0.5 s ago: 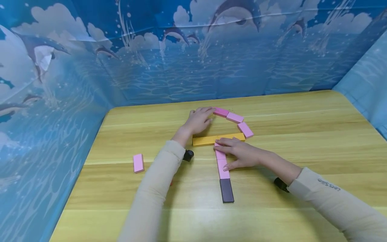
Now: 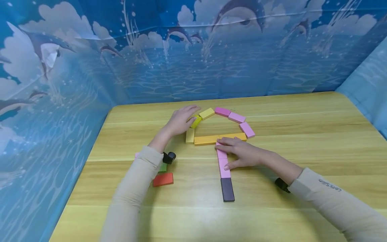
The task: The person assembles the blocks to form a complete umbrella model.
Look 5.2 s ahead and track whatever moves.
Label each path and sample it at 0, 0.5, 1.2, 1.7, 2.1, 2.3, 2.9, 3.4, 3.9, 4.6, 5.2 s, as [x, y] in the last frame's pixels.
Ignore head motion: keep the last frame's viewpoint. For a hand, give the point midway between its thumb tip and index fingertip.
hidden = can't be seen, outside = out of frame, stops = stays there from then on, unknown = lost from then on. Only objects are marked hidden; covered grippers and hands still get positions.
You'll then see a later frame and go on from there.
light pink rectangular block: [141, 161] [141, 161] [141, 161] [140, 160] [140, 160] [139, 160] [144, 158] [163, 165] [179, 173] [191, 178] [194, 180]
left hand: [205, 113] [179, 126] [150, 153] [148, 158] [148, 160] [147, 160] [153, 158] [172, 167] [188, 173] [201, 180] [200, 176]

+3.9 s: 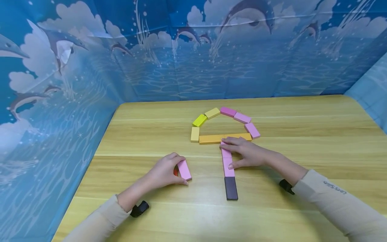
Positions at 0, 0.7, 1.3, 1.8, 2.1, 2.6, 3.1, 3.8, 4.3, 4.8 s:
light pink rectangular block: [184, 170] [196, 176] [198, 178] [203, 183] [206, 188] [210, 193] [215, 198] [218, 200] stops
left hand: [193, 171] [206, 178] [205, 174] [208, 180] [210, 184] [212, 189] [216, 193] [219, 196] [219, 197] [201, 186]

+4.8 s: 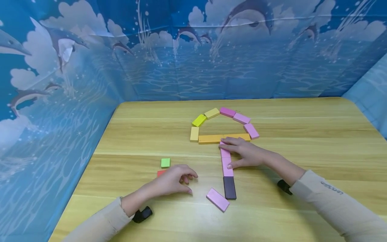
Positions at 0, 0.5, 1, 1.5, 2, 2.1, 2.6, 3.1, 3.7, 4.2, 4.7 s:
red rectangular block: [161, 173] [161, 173] [167, 175] [167, 175] [171, 176] [172, 176] [186, 180] [193, 180] [198, 181] [200, 184] [201, 185]
left hand: [200, 185] [174, 178] [171, 177] [170, 178] [173, 177] [174, 178] [188, 179] [197, 179] [202, 178] [204, 179] [205, 180]

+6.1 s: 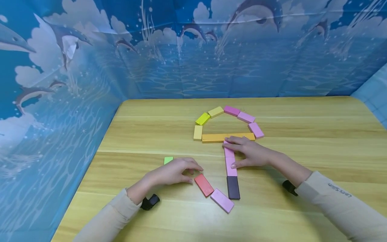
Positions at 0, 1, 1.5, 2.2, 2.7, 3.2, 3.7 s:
small green square block: [168, 160] [168, 161] [169, 161] [175, 163] [186, 165] [192, 168] [194, 169]
left hand: [204, 177] [175, 161] [174, 163] [181, 165] [191, 167] [198, 169] [200, 168]

